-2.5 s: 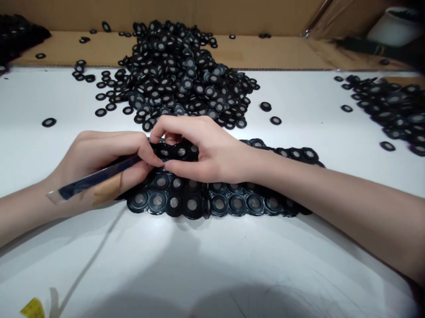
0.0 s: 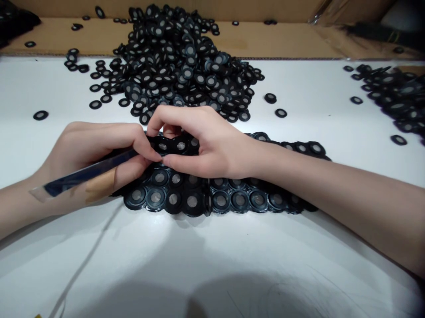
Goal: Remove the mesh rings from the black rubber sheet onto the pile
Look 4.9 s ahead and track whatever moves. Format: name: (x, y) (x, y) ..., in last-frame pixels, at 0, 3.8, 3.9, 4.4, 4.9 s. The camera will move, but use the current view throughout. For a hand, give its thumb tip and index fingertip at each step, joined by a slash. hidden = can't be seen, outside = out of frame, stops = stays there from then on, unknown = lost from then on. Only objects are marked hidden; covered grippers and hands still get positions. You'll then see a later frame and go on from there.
right hand: (168, 154)/(158, 144) (166, 156)/(157, 146) (167, 156)/(155, 146) (167, 159)/(151, 144) (166, 160)/(148, 144)

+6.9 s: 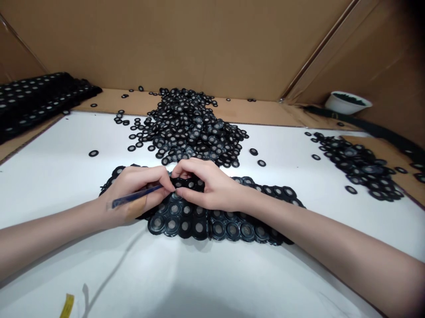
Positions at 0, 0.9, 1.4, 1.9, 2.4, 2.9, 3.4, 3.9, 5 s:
blue craft knife: (137, 195) (127, 194) (122, 199) (121, 202) (126, 206) (128, 205) (131, 193) (133, 200) (122, 207)
left hand: (167, 188)/(167, 196) (163, 188)/(154, 199) (161, 193)/(144, 203) (159, 195)/(143, 208) (157, 196)/(152, 211) (161, 195)/(150, 210) (166, 195)/(151, 207) (166, 196)/(154, 209) (155, 201)/(148, 216)
right hand: (181, 191)/(175, 183) (174, 193)/(181, 187) (174, 195)/(181, 191) (175, 191)/(184, 186) (176, 193)/(182, 190) (176, 194)/(184, 191) (177, 194)/(179, 192) (178, 193)/(179, 193) (170, 205)/(175, 180)

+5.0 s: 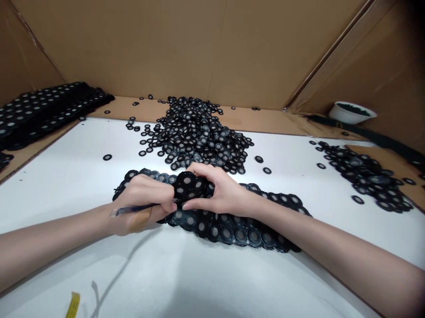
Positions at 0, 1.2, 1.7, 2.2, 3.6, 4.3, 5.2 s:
blue craft knife: (138, 208) (148, 200) (145, 206) (142, 205) (147, 202) (147, 198) (146, 186)
left hand: (167, 204)/(162, 218) (176, 208)/(163, 219) (176, 202)/(170, 216) (174, 206)/(163, 217) (175, 211)/(163, 222) (176, 210)/(164, 219) (165, 209)/(158, 206)
right hand: (181, 209)/(185, 185) (182, 211)/(185, 188) (183, 220)/(178, 171) (187, 215)/(175, 176) (186, 219)/(180, 186) (186, 217)/(181, 185) (187, 218)/(183, 182)

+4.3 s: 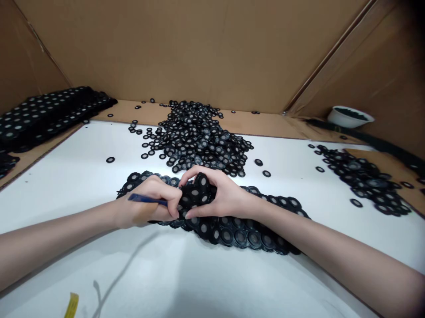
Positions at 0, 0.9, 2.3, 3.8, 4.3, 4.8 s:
blue craft knife: (150, 200) (149, 188) (146, 187) (147, 190) (148, 191) (149, 193)
left hand: (178, 212)/(166, 220) (167, 211)/(161, 208) (173, 189)/(167, 196) (176, 191)/(166, 200) stops
right hand: (187, 219)/(182, 187) (189, 220)/(185, 185) (188, 188)/(184, 186) stops

